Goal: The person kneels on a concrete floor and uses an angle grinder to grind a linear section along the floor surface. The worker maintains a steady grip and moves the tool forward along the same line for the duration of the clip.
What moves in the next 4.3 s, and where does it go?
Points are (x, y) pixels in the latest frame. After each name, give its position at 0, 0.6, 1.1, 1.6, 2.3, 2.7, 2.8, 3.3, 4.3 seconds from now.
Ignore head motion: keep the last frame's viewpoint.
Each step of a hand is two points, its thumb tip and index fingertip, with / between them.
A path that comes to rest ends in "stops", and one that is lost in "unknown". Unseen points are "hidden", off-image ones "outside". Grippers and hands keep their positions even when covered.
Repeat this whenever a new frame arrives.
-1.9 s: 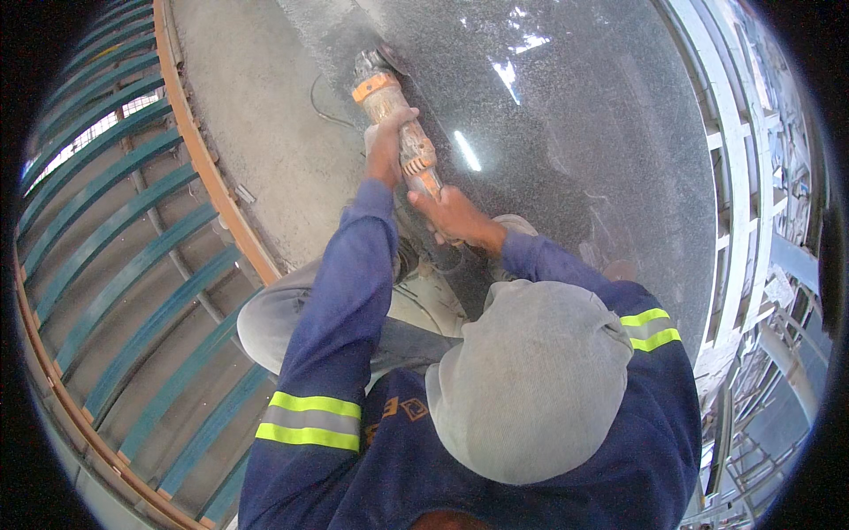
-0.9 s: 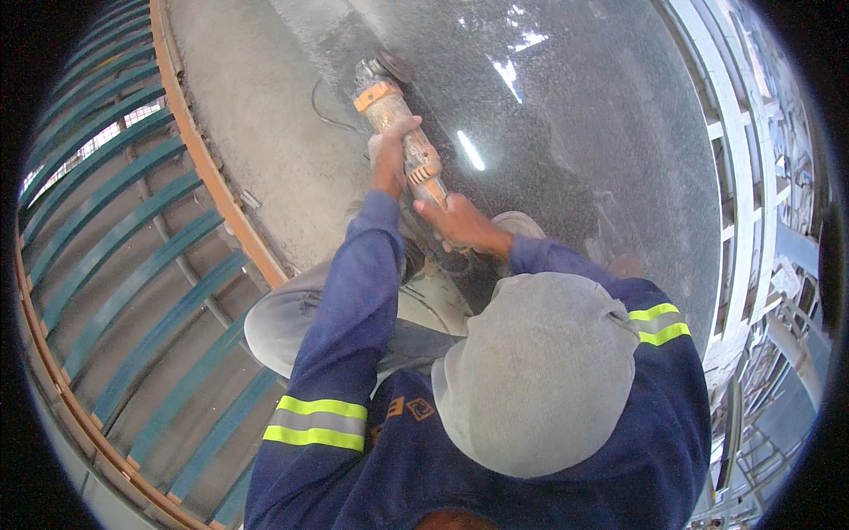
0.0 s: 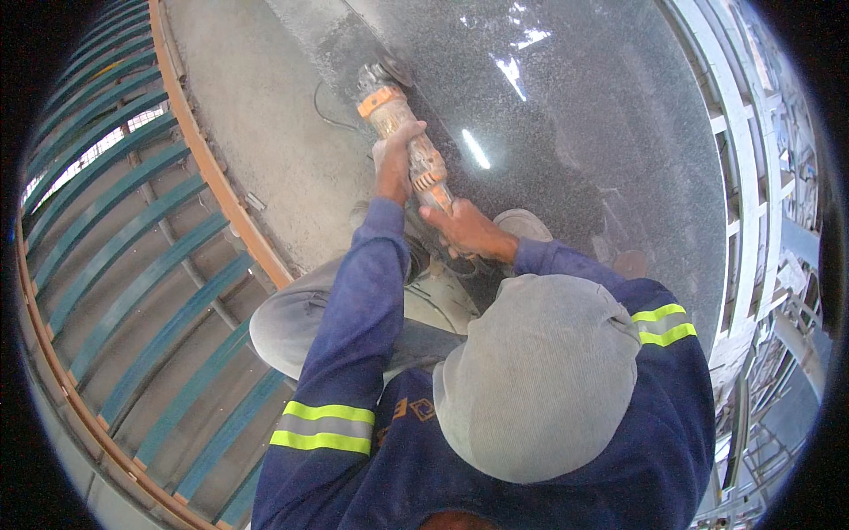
right hand: (423, 210)/(441, 230) (420, 205)/(436, 218) (425, 228)/(441, 230) (423, 221)/(438, 224) (426, 228)/(441, 231) (422, 221)/(435, 222) (420, 221)/(433, 222) (425, 230)/(440, 232) (426, 231)/(440, 234)

